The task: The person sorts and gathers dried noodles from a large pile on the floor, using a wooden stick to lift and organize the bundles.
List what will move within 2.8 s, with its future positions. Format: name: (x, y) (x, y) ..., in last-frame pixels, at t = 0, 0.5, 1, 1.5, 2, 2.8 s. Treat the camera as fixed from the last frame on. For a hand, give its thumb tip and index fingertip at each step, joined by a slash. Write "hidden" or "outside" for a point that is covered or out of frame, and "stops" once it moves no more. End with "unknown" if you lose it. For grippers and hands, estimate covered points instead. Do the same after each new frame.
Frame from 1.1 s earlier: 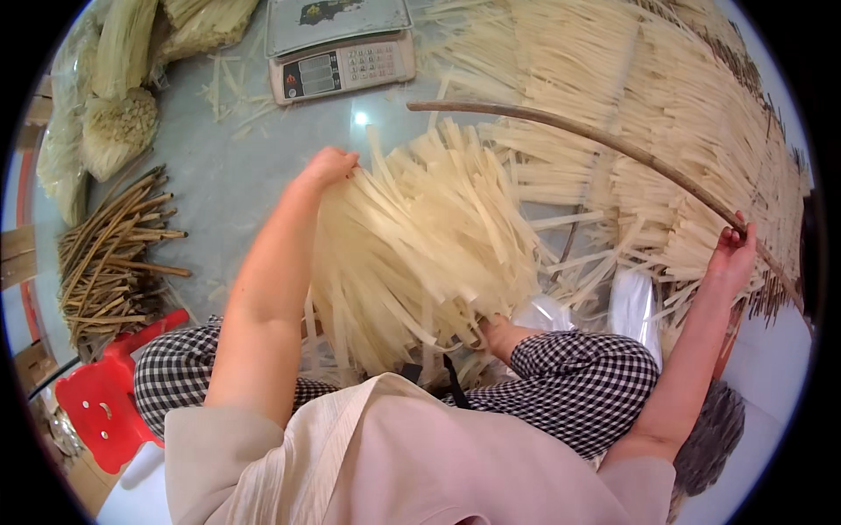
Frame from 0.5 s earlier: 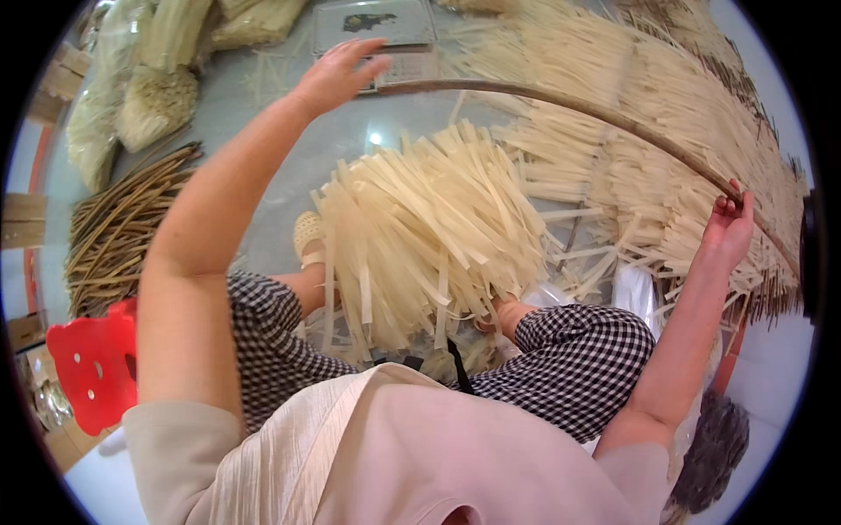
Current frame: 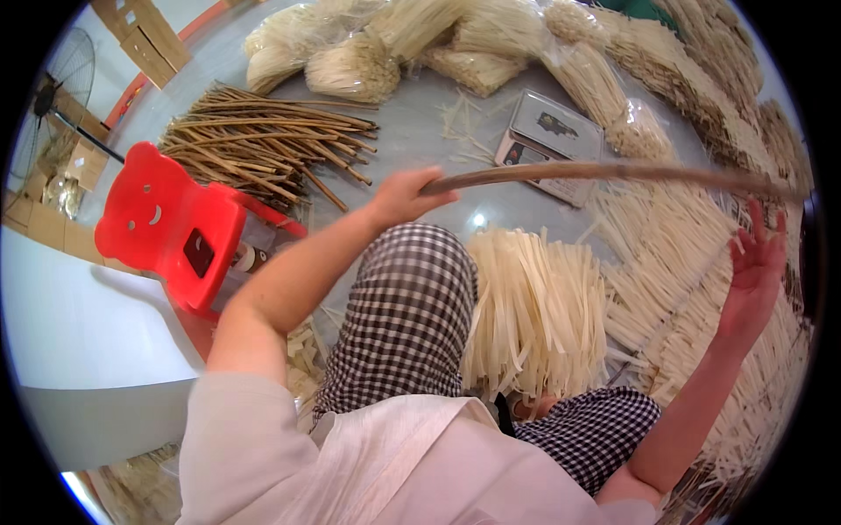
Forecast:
long curved wooden stick: (618, 171) (274, 106) hidden hidden hidden hidden
loose bundle of dried noodles: (532, 312) (532, 312) (532, 312) (532, 312) (517, 292) (583, 290)
left hand: (455, 196)/(439, 192) (307, 149)/(306, 160) (474, 161)/(457, 153) (457, 266)/(442, 283) (469, 267)/(473, 282) (537, 252)/(532, 272)
right hand: (778, 244)/(777, 216) (630, 307)/(624, 301) (634, 307)/(638, 300) (615, 304)/(619, 315) (573, 278)/(580, 289) (656, 320)/(665, 313)

